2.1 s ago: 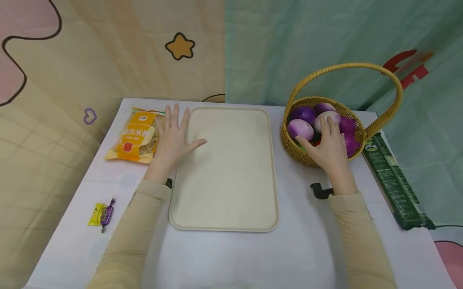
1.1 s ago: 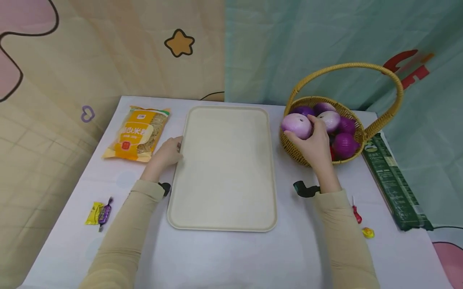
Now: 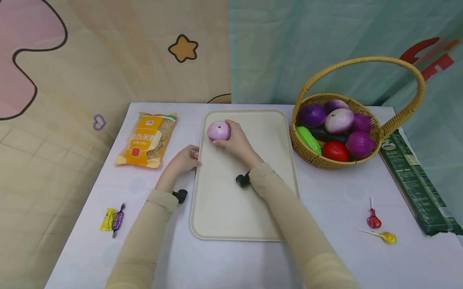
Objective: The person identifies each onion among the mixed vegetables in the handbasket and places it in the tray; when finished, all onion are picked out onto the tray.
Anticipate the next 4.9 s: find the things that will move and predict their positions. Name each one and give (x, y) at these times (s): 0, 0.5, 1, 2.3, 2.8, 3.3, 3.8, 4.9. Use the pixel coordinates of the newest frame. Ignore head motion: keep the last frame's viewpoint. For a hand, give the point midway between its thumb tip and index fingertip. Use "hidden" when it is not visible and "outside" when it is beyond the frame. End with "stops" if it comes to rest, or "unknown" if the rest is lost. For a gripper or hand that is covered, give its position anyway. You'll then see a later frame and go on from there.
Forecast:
magenta onion: (360, 144) (360, 144) (360, 144) (360, 144) (360, 143) (354, 136) (285, 134) (248, 131)
right hand: (218, 130) (220, 129) (228, 128) (366, 136) (360, 138) (357, 130) (286, 130) (249, 124)

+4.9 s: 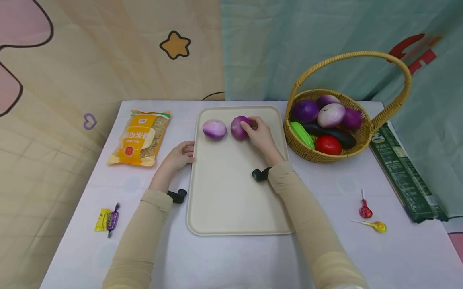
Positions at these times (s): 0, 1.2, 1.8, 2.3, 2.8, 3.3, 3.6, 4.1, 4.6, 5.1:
whitish purple onion: (331, 116) (331, 115) (328, 116) (326, 114) (266, 127) (263, 131) stops
right hand: (243, 121) (338, 106) (328, 111) (325, 111) (267, 124) (262, 128) (263, 126) (292, 111) (309, 106) (305, 109)

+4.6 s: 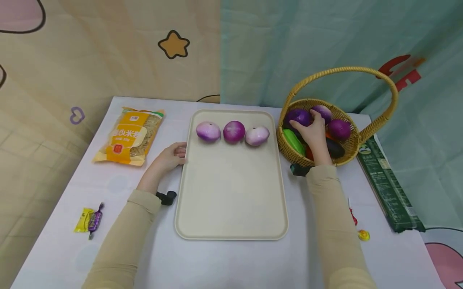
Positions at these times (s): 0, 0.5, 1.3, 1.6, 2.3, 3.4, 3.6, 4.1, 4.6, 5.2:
dark violet onion: (298, 119) (297, 119) (246, 150) (217, 164) (208, 171) stops
magenta onion: (339, 129) (339, 129) (339, 129) (339, 129) (339, 129) (340, 127) (338, 127) (338, 127) (318, 128) (249, 162)
right hand: (302, 114) (298, 117) (245, 149) (215, 161) (213, 167) (341, 118) (337, 121) (336, 122) (316, 124) (249, 158)

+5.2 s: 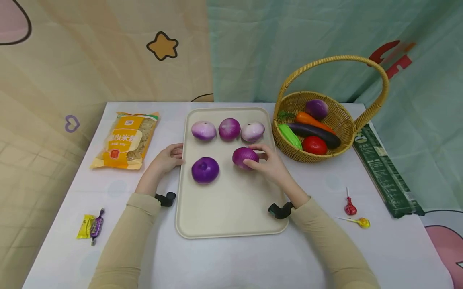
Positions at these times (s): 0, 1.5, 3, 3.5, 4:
purple and cream onion: (317, 109) (317, 109) (316, 110) (319, 106) (300, 127)
right hand: (245, 154) (287, 118) (318, 105) (321, 98) (303, 119)

